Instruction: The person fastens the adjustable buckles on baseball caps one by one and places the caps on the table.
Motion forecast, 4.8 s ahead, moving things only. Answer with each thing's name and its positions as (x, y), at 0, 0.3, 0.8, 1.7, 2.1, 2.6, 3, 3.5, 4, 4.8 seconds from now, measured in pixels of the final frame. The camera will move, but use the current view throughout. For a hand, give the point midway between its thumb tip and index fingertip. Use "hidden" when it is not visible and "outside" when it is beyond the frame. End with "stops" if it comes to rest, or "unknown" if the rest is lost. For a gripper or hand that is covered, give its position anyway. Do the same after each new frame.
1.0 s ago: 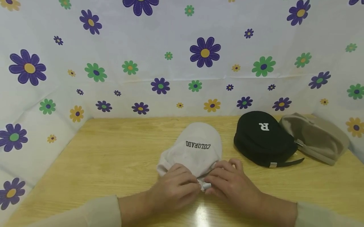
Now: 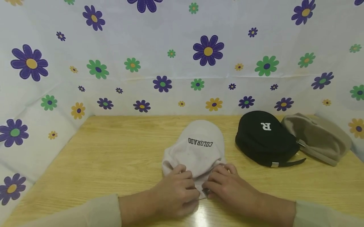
left hand: (190, 194) (191, 195) (191, 194) (188, 193) (188, 186) (188, 183) (190, 182) (191, 184) (189, 185) (188, 186)
right hand: (199, 187) (198, 188) (197, 187) (197, 186) (198, 181) stops

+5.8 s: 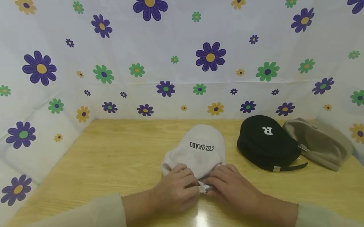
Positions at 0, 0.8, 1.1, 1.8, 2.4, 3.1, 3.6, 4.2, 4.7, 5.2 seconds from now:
left hand: (190, 187) (190, 188) (191, 188) (194, 190) (193, 191) (197, 193) (199, 188) (198, 186) (196, 186) (197, 183)
right hand: (198, 183) (198, 184) (198, 187) (199, 185) (202, 184) (203, 185) (201, 186) (202, 185) (206, 183) (200, 185)

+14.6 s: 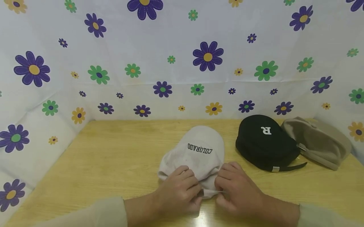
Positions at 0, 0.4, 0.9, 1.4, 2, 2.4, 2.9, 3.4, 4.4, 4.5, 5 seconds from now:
right hand: (213, 186) (212, 186) (200, 188) (199, 190) (204, 190) (206, 190) (209, 188) (210, 186) (196, 191) (197, 191) (199, 188)

